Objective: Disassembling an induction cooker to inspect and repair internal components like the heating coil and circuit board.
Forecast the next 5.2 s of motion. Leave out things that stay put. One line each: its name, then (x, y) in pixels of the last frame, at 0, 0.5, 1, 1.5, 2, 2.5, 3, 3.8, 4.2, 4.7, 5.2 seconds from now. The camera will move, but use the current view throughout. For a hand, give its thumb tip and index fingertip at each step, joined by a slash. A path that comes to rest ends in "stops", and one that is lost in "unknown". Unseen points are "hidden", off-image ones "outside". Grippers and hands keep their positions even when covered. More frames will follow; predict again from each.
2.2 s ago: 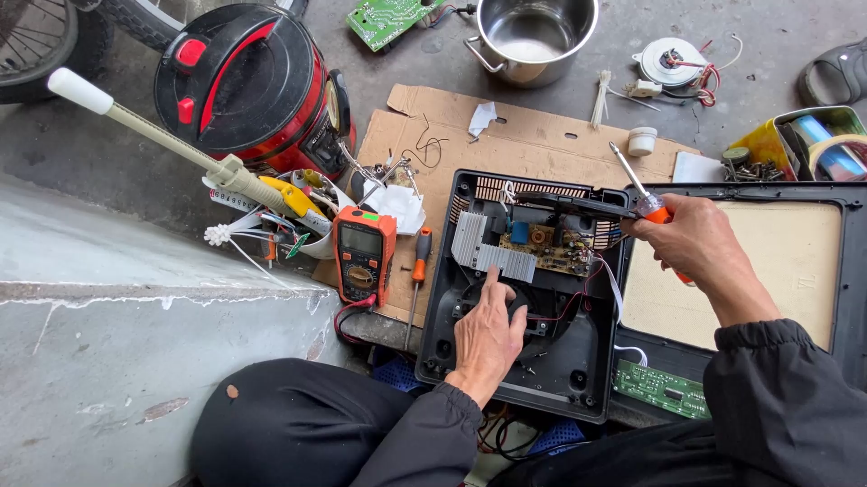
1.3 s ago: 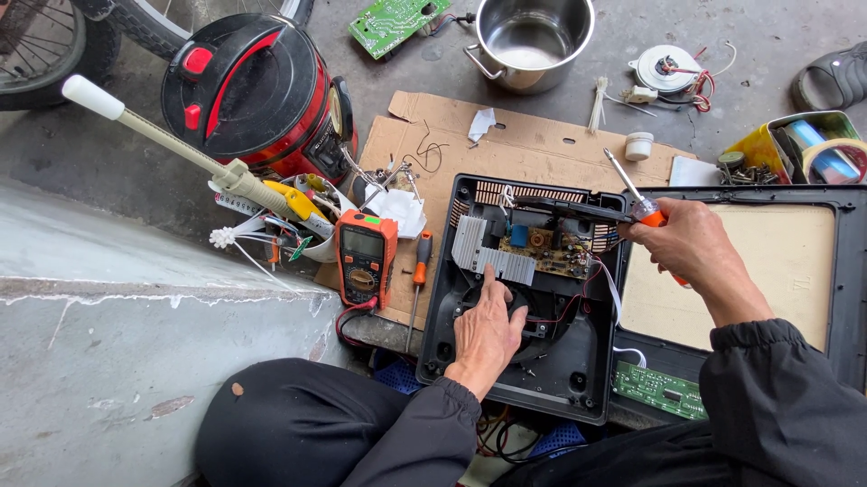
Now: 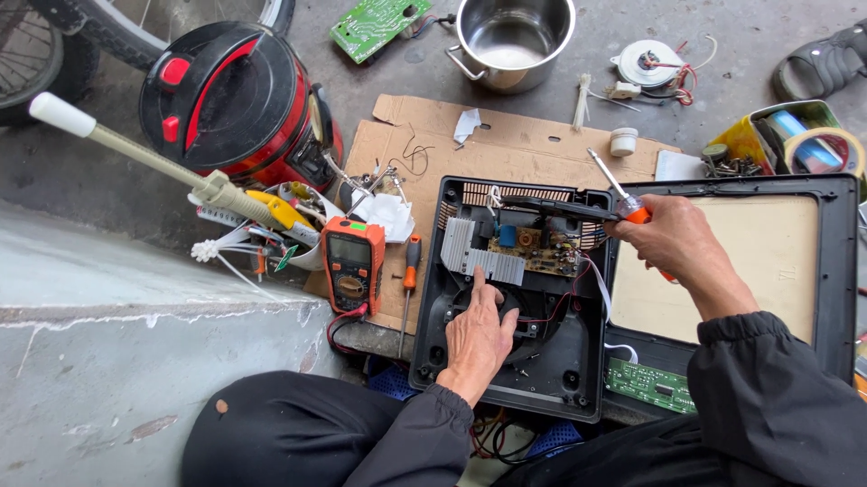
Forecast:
round copper induction coil: (553, 207) (558, 217) (552, 220) (547, 230) (557, 239) (567, 237) (565, 236) (562, 234) (560, 237) stops
screwdriver with orange and clear handle: (631, 210) (623, 216) (617, 226) (632, 212) (612, 220) (615, 229) (612, 230) (659, 211) (658, 214) (653, 211) (635, 208)
left hand: (513, 316)/(493, 302) (505, 226)/(509, 244) (531, 218)/(531, 223) (500, 244)/(505, 248) (532, 263)/(530, 258) (546, 266)/(556, 248) (543, 269)/(555, 254) (547, 272)/(550, 262) (541, 263)/(546, 257) stops
right hand: (610, 228)/(622, 232) (617, 240)/(617, 227) (616, 248)/(616, 224) (626, 231)/(623, 199) (609, 239)/(608, 211) (606, 243)/(614, 217) (604, 245)/(606, 220) (641, 219)/(653, 208) (645, 223)/(653, 210) (630, 219)/(643, 212) (613, 210)/(613, 200)

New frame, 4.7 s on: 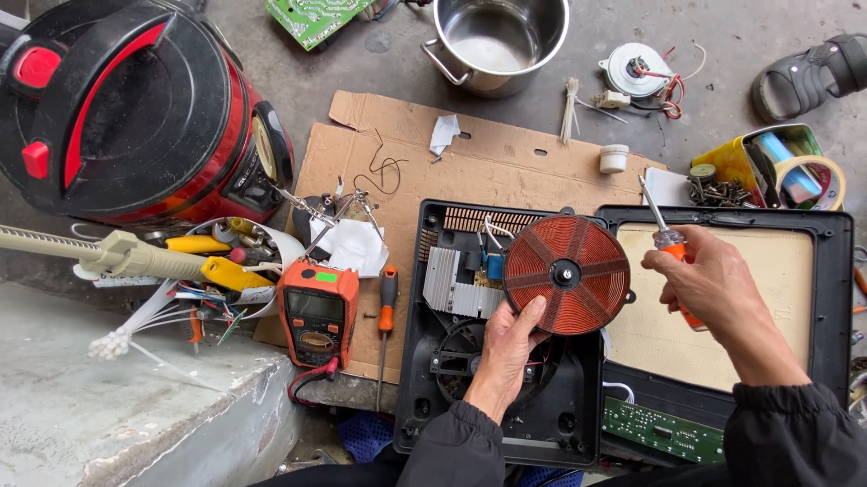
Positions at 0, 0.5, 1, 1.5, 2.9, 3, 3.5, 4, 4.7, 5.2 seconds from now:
round copper induction coil: (565, 275) (568, 276) (569, 277) (567, 276) (555, 279) (553, 279) (547, 284) (545, 285) (566, 275) (565, 277)
screwdriver with orange and clear handle: (671, 246) (647, 239) (643, 233) (648, 231) (645, 240) (643, 239) (630, 248) (633, 248) (652, 245) (648, 248)
left hand: (541, 304)/(548, 294) (541, 305)/(549, 294) (541, 304)/(549, 297) (536, 303)/(547, 296) (528, 300)/(533, 291) (527, 298)/(532, 286) (515, 301)/(520, 287) (517, 305)/(519, 289) (545, 312)/(550, 296) (544, 312)/(549, 298)
right hand: (646, 256)/(656, 244) (625, 242)/(619, 226) (620, 245)/(619, 232) (630, 234)/(618, 223) (623, 245)/(620, 232) (620, 247)/(615, 234) (613, 260)/(604, 243) (615, 260)/(608, 248) (634, 250)/(629, 239) (631, 256)/(626, 243)

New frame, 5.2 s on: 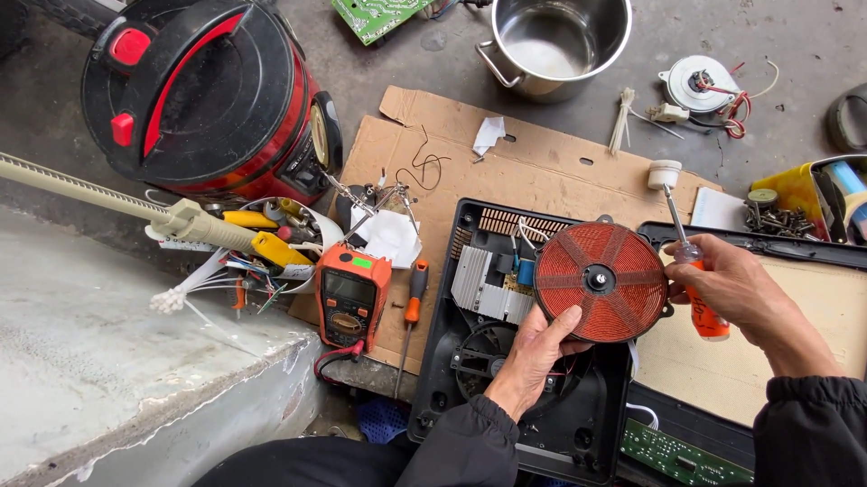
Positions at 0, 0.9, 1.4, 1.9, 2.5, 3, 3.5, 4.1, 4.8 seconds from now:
round copper induction coil: (599, 281) (598, 280) (595, 280) (602, 275) (594, 288) (612, 285) (616, 282) (610, 283) (609, 261)
screwdriver with orange and clear handle: (691, 261) (687, 261) (686, 262) (694, 259) (691, 281) (702, 283) (703, 283) (693, 283) (694, 281)
left hand: (574, 314)/(580, 301) (573, 313)/(579, 299) (571, 312)/(578, 299) (573, 307)/(584, 294) (564, 319)/(554, 303) (591, 335)/(585, 322) (597, 329)/(586, 321) (590, 327)/(585, 310) (587, 318)/(582, 310)
right hand: (672, 267)/(668, 254) (671, 268)/(667, 253) (669, 268)/(665, 255) (670, 258)/(664, 259) (658, 291)/(664, 262) (676, 281)/(672, 286) (677, 281)/(671, 285) (667, 281)/(666, 289) (683, 268)/(675, 258)

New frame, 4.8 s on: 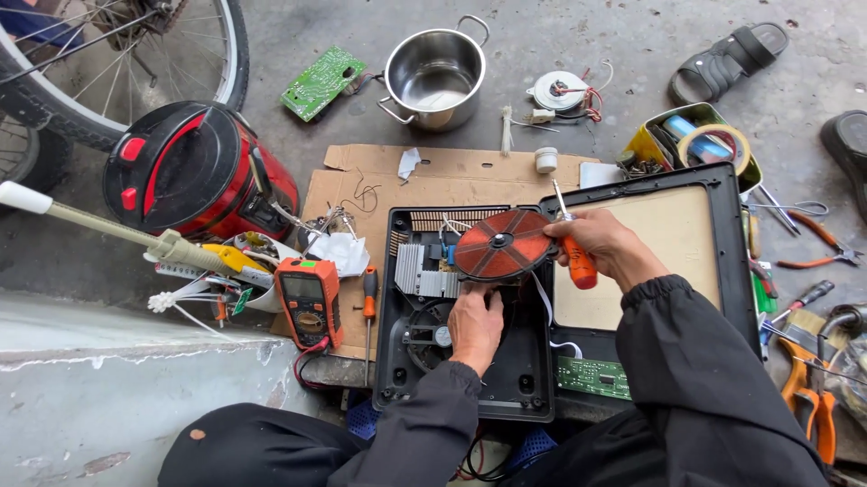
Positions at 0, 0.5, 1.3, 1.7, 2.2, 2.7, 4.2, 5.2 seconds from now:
round copper induction coil: (504, 243) (499, 243) (502, 249) (502, 249) (499, 241) (496, 244) (395, 189) (391, 188)
screwdriver with orange and clear handle: (572, 241) (564, 240) (569, 246) (571, 246) (566, 241) (562, 242) (505, 208) (507, 402)
left hand: (496, 292)/(495, 289) (514, 273)/(492, 262) (467, 308)/(449, 305) (461, 317)/(446, 318) (464, 318)/(450, 323) (467, 319)/(454, 327) (380, 198)/(384, 206) (369, 182)/(355, 178)
right hand: (555, 232)/(556, 228) (546, 230)/(548, 227) (554, 237)/(553, 231) (555, 239)/(555, 232) (550, 231)/(552, 226) (548, 232)/(550, 228) (471, 203)/(480, 192) (489, 409)/(503, 390)

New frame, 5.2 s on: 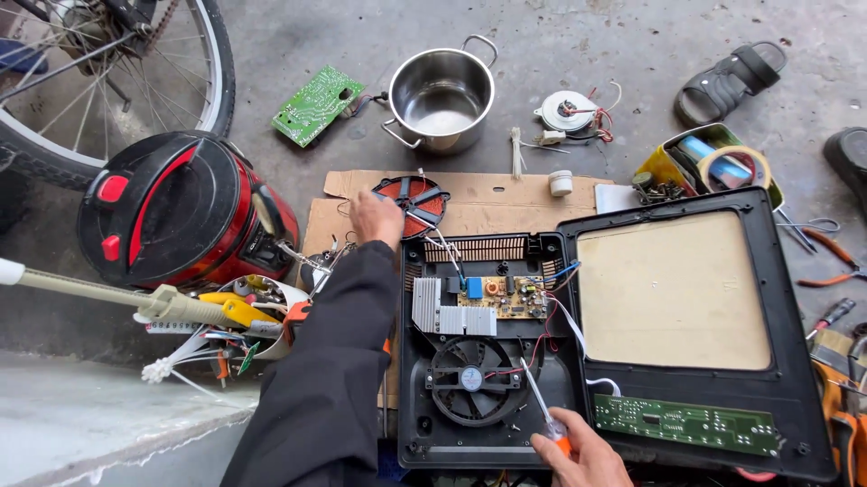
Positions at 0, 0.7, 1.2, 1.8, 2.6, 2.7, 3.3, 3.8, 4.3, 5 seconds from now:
round copper induction coil: (409, 204) (389, 204) (389, 204) (389, 204) (389, 204) (389, 204) (389, 204) (389, 204) (394, 195) (412, 202)
screwdriver with orange and clear handle: (555, 432) (862, 413) hidden hidden hidden hidden hidden hidden hidden hidden
black cooker base with fan and circuit board: (490, 346) (490, 346) (490, 346) (495, 339) (481, 336) (483, 334) (454, 327) (489, 353) stops
left hand: (385, 198)/(369, 194) (403, 374)/(386, 351) (385, 406)/(381, 395) (398, 408)/(401, 402) (467, 445)/(477, 440) (470, 443)/(480, 437) (451, 421)/(457, 410) (422, 299)/(427, 299) (376, 212)/(380, 225) (390, 233)/(392, 230)
right hand: (538, 442)/(547, 418) (862, 398)/(849, 395) (831, 391)/(817, 380) (823, 311)/(837, 285) (777, 305)/(787, 295) (776, 303)/(789, 300) (758, 316)/(777, 307) (740, 254)/(766, 225) (509, 269)/(525, 225) (515, 263)/(532, 240)

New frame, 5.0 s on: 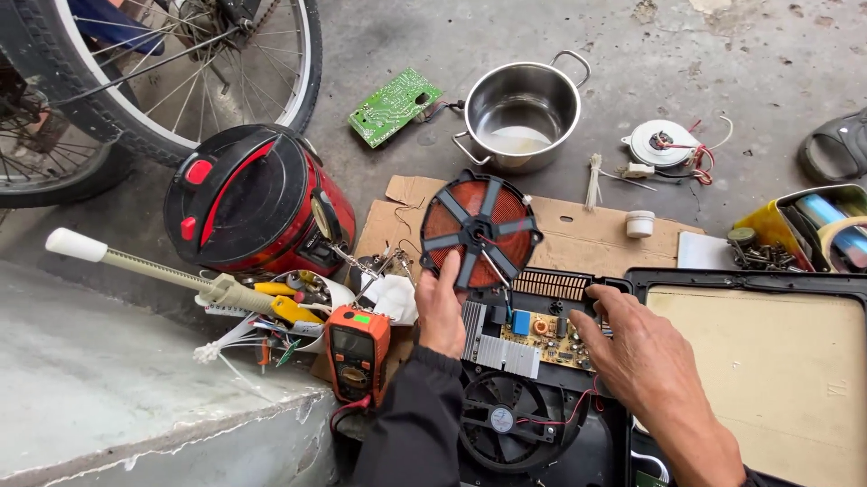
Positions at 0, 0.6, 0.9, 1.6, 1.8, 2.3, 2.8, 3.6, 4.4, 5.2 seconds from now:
round copper induction coil: (478, 233) (556, 312) (565, 347) (533, 390) (531, 389) (532, 390) (531, 387) (526, 387) (533, 384) (533, 384)
left hand: (452, 259)/(454, 255) (530, 339)/(536, 321) (509, 388)/(517, 346) (500, 387)/(489, 367) (496, 387)/(486, 366) (493, 390)/(485, 366) (498, 366)/(489, 359) (480, 359)/(486, 362) (494, 346)/(494, 345) (500, 352)/(494, 356)
right hand: (575, 317)/(596, 293) (621, 263)/(600, 287) (598, 341)/(612, 340) (561, 416)/(570, 404) (561, 416)/(571, 403) (561, 415)/(571, 401) (558, 417)/(572, 400) (571, 401)/(573, 391) (584, 402)/(582, 387) (592, 403)/(587, 387)

